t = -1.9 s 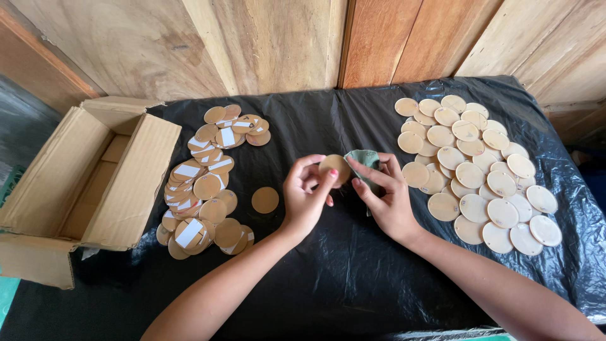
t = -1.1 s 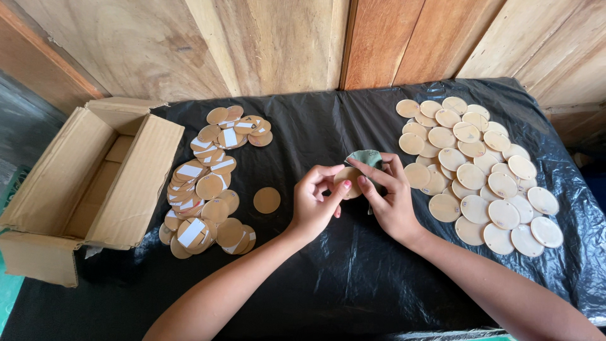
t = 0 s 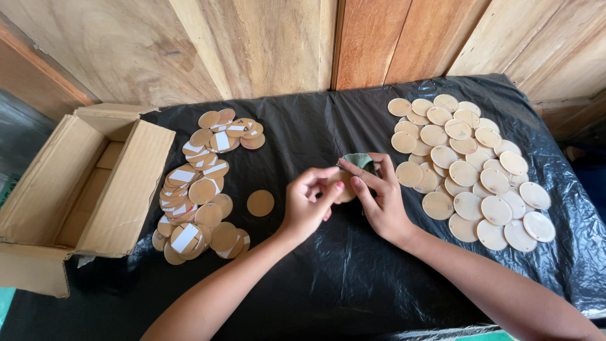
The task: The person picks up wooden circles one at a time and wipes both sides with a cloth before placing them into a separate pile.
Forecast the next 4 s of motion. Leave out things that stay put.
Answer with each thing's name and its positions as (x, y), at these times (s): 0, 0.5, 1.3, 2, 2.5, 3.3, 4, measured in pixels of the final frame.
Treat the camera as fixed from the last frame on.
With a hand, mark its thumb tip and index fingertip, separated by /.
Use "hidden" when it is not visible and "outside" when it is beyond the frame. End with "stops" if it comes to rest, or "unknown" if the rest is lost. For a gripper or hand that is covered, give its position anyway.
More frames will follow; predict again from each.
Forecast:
round wooden disc: (342, 186) (339, 183) (319, 174) (317, 169) (320, 166) (338, 178) (334, 174)
left hand: (341, 185)/(337, 171) (337, 183)/(318, 160) (319, 168)/(299, 160) (316, 163)/(297, 155) (324, 167)/(313, 152) (344, 184)/(334, 161) (338, 179)/(334, 165)
right hand: (357, 178)/(343, 159) (356, 179)/(342, 160) (348, 187)/(336, 163) (359, 182)/(347, 158) stops

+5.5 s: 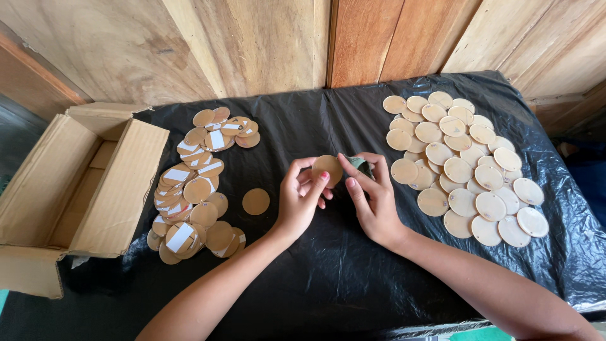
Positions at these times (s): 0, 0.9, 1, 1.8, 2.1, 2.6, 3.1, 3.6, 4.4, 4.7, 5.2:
round wooden disc: (327, 170) (337, 182) (328, 176) (327, 179) (330, 181) (316, 147) (425, 191) stops
round wooden disc: (256, 201) (256, 201) (256, 201) (256, 201) (256, 201) (256, 201) (256, 201) (256, 201) (276, 195) (297, 185) (334, 169)
green cloth: (359, 165) (357, 164) (356, 164) (354, 168) (357, 165) (367, 167) (362, 169) (361, 171) (372, 163) (369, 162) (359, 159)
left hand: (325, 174)/(319, 161) (340, 183)/(336, 171) (330, 173)/(327, 164) (331, 175)/(332, 171) (336, 174)/(335, 170) (321, 144)/(317, 141) (447, 175)/(443, 181) (360, 164)/(377, 154) (282, 210)/(285, 189) (291, 194)/(291, 191) (341, 173)/(330, 155)
right hand: (353, 180)/(344, 153) (355, 179)/(338, 157) (352, 179)/(339, 156) (348, 182)/(334, 159) (352, 180)/(340, 156) (363, 179)/(351, 160) (362, 182)/(351, 185) (354, 184)/(341, 179) (370, 173)/(351, 157) (369, 168)/(354, 156) (360, 171)/(345, 160)

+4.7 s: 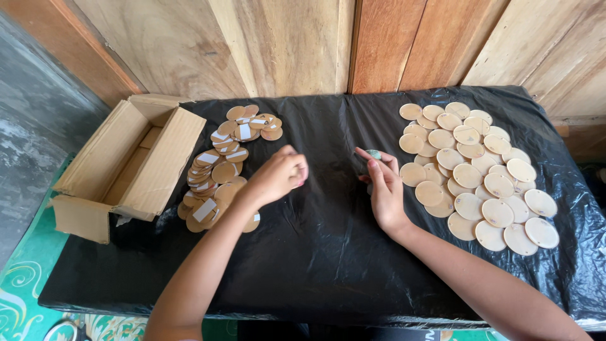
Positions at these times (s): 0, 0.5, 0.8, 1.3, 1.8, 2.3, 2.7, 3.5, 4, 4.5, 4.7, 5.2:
round wooden disc: (309, 176) (344, 164) (339, 161) (343, 166) (343, 169) (340, 166) (335, 162) (333, 164) (339, 161) (339, 162) (338, 162) (342, 166)
green cloth: (374, 156) (364, 151) (361, 156) (366, 163) (368, 158) stops
left hand: (302, 182)/(302, 178) (348, 166)/(341, 150) (341, 162)/(331, 149) (345, 165)/(337, 151) (345, 167)/(338, 153) (342, 164)/(334, 152) (338, 158)/(330, 149) (337, 161)/(329, 149) (341, 165)/(329, 148) (335, 160)/(331, 145) (334, 160)/(330, 147) (336, 164)/(334, 152)
right hand: (374, 161)/(361, 150) (364, 162)/(351, 152) (348, 174)/(347, 148) (356, 180)/(350, 146) (357, 175)/(351, 144) (357, 168)/(348, 146) (356, 170)/(347, 147) (362, 168)/(353, 143) stops

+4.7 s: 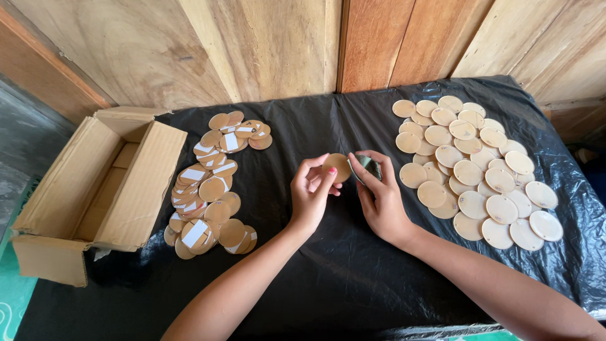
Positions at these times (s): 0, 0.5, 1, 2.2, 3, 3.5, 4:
round wooden disc: (336, 169) (340, 173) (344, 176) (345, 178) (343, 177) (341, 173) (338, 169)
left hand: (334, 169)/(328, 154) (336, 173)/(332, 159) (341, 176)/(337, 163) (342, 178)/(337, 166) (338, 176)/(334, 165) (336, 172)/(331, 163) (341, 176)/(329, 156)

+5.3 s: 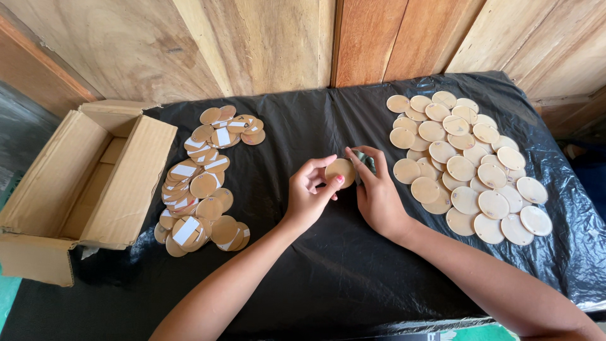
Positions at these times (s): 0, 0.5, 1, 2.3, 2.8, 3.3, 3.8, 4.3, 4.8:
round wooden disc: (340, 173) (348, 177) (329, 165) (341, 174) (333, 170) (322, 163) (328, 166) stops
green cloth: (364, 162) (364, 155) (356, 161) (357, 157) (351, 159) (353, 163) stops
left hand: (342, 177)/(335, 156) (349, 182)/(347, 158) (331, 172)/(321, 151) (343, 181)/(339, 170) (331, 163)/(337, 157) (322, 160)/(316, 150) (328, 163)/(319, 151) (332, 169)/(319, 156) (331, 167)/(317, 157)
right hand: (367, 188)/(347, 149) (366, 178)/(348, 147) (351, 176)/(345, 158) (366, 178)/(340, 152) (351, 184)/(338, 148) (339, 188)/(339, 148) (343, 177)/(343, 152) stops

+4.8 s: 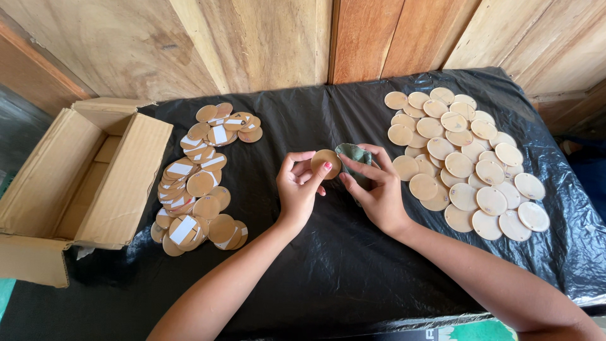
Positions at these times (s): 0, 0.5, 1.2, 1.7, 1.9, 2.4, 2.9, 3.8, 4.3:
round wooden disc: (326, 165) (329, 167) (326, 166) (326, 166) (326, 166) (330, 171) (338, 178) (327, 160) (333, 166)
left hand: (328, 164)/(315, 155) (331, 167)/(319, 156) (325, 164)/(316, 157) (327, 165)/(316, 158) (326, 164)/(314, 158) (332, 169)/(323, 161) (339, 173)/(331, 165) (329, 166)/(317, 151) (334, 170)/(325, 152)

